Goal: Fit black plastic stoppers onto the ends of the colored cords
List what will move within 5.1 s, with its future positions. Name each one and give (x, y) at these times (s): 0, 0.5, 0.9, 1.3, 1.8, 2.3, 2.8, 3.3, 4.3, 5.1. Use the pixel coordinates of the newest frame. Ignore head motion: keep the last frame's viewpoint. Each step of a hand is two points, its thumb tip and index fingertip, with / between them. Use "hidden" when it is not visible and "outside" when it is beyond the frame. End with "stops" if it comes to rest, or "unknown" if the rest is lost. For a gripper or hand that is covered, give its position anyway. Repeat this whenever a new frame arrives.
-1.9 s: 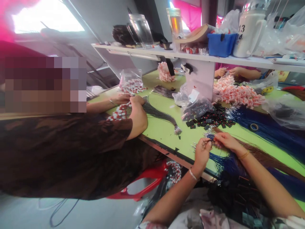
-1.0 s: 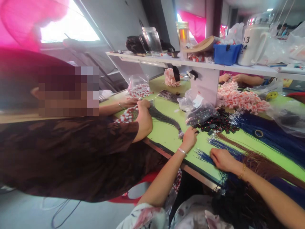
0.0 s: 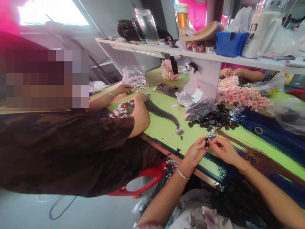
black plastic stopper: (207, 142) (207, 144) (207, 145) (210, 146) (211, 146) (212, 145) stops
blue cord: (214, 144) (213, 146) (214, 147) (214, 148) (217, 151) (221, 152) (220, 153) (220, 160) (220, 161) (216, 155)
left hand: (207, 141)/(207, 138) (207, 143)/(208, 139) (207, 143)/(208, 140) (209, 144)/(209, 143) (212, 144)/(210, 142) (212, 143)/(211, 141) (211, 143)/(211, 140) (211, 143)/(211, 140) (215, 144)/(212, 142) (214, 144)/(213, 142)
right hand: (212, 145)/(212, 148) (211, 146)/(213, 148) (213, 148)/(214, 150) (213, 149)/(213, 152) (216, 143)/(216, 147) (225, 138)/(225, 140) (216, 138)/(217, 141) (216, 146)/(218, 148) (217, 144)/(218, 148) (219, 137)/(219, 139)

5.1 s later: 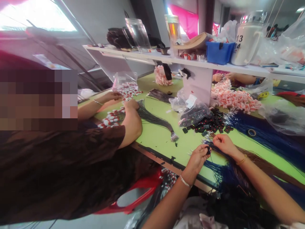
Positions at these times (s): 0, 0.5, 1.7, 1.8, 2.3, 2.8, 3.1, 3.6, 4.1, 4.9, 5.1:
black plastic stopper: hidden hidden (186, 131) (186, 131) (186, 131) (185, 130) (194, 142) (202, 147) (203, 148) (202, 150) (203, 148)
blue cord: hidden hidden hidden hidden hidden hidden (210, 146) (209, 149) (209, 151) (214, 157) (215, 156)
brown cord: (215, 138) (215, 150) (214, 151) (218, 153) hidden hidden hidden hidden hidden hidden hidden
left hand: (209, 149)/(208, 147) (209, 150)/(208, 147) (212, 151)/(210, 148) (215, 153)/(214, 150) (232, 177)/(236, 171) (187, 135)/(189, 132) (194, 138)/(195, 137) (203, 147)/(203, 143) (203, 148)/(204, 144) stops
right hand: (214, 142)/(214, 144) (214, 150)/(215, 153) (214, 150)/(215, 154) (216, 146)/(217, 150) (206, 162)/(208, 163) (209, 154)/(210, 156) (207, 148)/(207, 150) (209, 151)/(211, 154) (209, 152)/(211, 155) (214, 144)/(214, 147) (218, 144)/(218, 145)

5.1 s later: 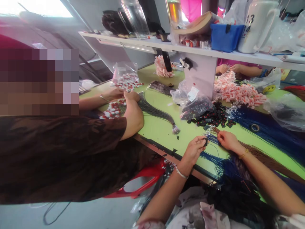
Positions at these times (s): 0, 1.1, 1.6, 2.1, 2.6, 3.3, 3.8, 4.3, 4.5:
blue cord: (217, 149) (215, 158) (216, 160) (216, 159) (216, 160) (215, 153) (215, 155) (215, 158) (215, 158)
brown cord: hidden hidden hidden hidden hidden (226, 130) (216, 135) (215, 142) (214, 142)
right hand: (220, 137)/(220, 139) (212, 144)/(212, 145) (211, 144)/(211, 146) (211, 144)/(211, 146) (212, 145)/(212, 147) (226, 131)/(226, 133) (214, 137)/(215, 138) (214, 142)/(216, 143) (214, 142)/(215, 143)

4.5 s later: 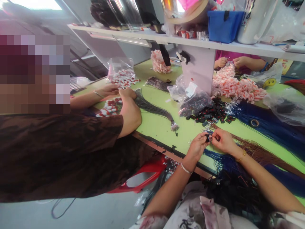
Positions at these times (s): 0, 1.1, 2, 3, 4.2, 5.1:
black plastic stopper: hidden hidden (194, 119) (201, 137) (203, 139) (206, 137)
blue cord: hidden hidden hidden (209, 140) (215, 146) (217, 146)
left hand: (208, 137)/(208, 135) (256, 192)/(264, 184) (194, 119)/(195, 115) (201, 136)/(202, 133) (205, 137)/(203, 136) (206, 136)/(205, 135)
right hand: (213, 138)/(215, 140) (211, 142)/(212, 144) (207, 145)/(207, 147) (208, 142)/(210, 146) (216, 133)/(216, 135) (214, 132)/(213, 133)

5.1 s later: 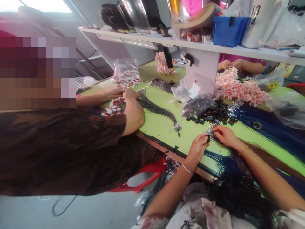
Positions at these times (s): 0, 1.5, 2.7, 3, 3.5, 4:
blue cord: (219, 148) (216, 155) (213, 152) (213, 151) (213, 151) (215, 153)
brown cord: hidden hidden (223, 130) (222, 130) (220, 127) (215, 138)
right hand: (216, 133)/(215, 134) (212, 141)/(213, 142) (223, 131)/(224, 132) (224, 131)/(224, 132) (219, 127)/(220, 130) (215, 140)/(216, 141)

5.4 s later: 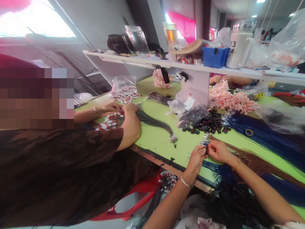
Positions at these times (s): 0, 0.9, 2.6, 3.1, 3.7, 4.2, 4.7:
black plastic stopper: hidden hidden hidden hidden (201, 128) (192, 133) (199, 148)
brown cord: (211, 149) (214, 155) hidden hidden hidden hidden hidden

